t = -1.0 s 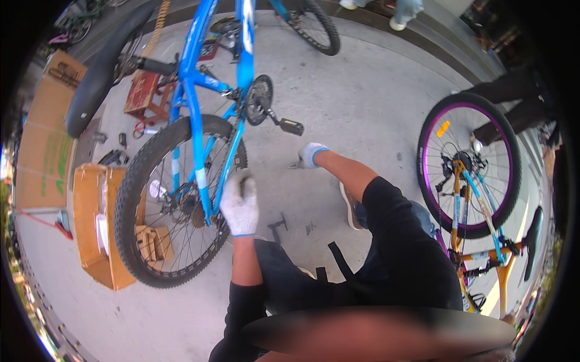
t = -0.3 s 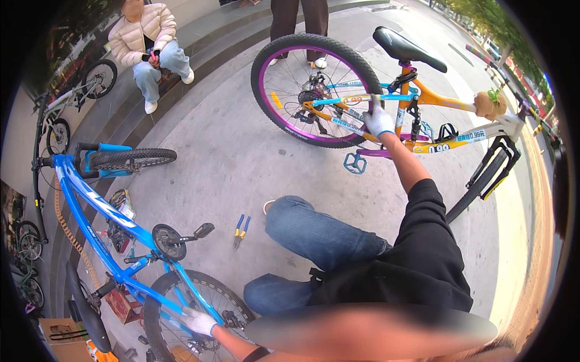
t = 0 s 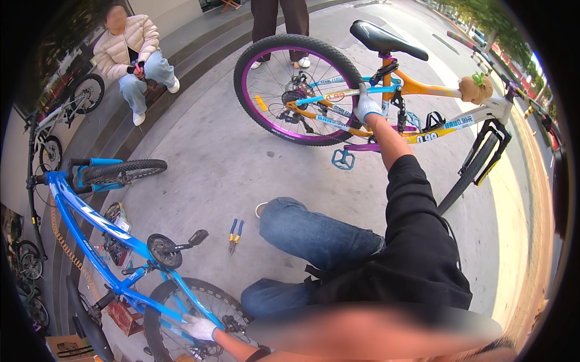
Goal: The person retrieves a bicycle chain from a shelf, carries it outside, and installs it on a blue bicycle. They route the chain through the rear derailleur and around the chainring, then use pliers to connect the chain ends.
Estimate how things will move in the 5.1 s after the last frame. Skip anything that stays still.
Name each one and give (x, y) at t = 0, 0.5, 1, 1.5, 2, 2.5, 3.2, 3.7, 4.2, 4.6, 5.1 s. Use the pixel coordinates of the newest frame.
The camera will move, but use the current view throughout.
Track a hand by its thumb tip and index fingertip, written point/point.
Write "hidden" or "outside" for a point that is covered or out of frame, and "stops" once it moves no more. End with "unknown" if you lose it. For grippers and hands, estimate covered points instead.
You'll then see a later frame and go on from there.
left hand: (181, 315)/(179, 320) (180, 315)/(178, 319) (181, 316)/(177, 321) (180, 318)/(181, 326) (178, 317)/(179, 327) (178, 316)/(180, 329) (179, 318)/(182, 330) (174, 318)/(183, 329) (175, 314)/(187, 327) stops
right hand: (357, 107)/(363, 83) (356, 110)/(363, 83) (356, 107)/(361, 87) (337, 122)/(339, 114) (343, 144)/(343, 130) (345, 135)/(347, 128) (344, 140)/(344, 136) stops

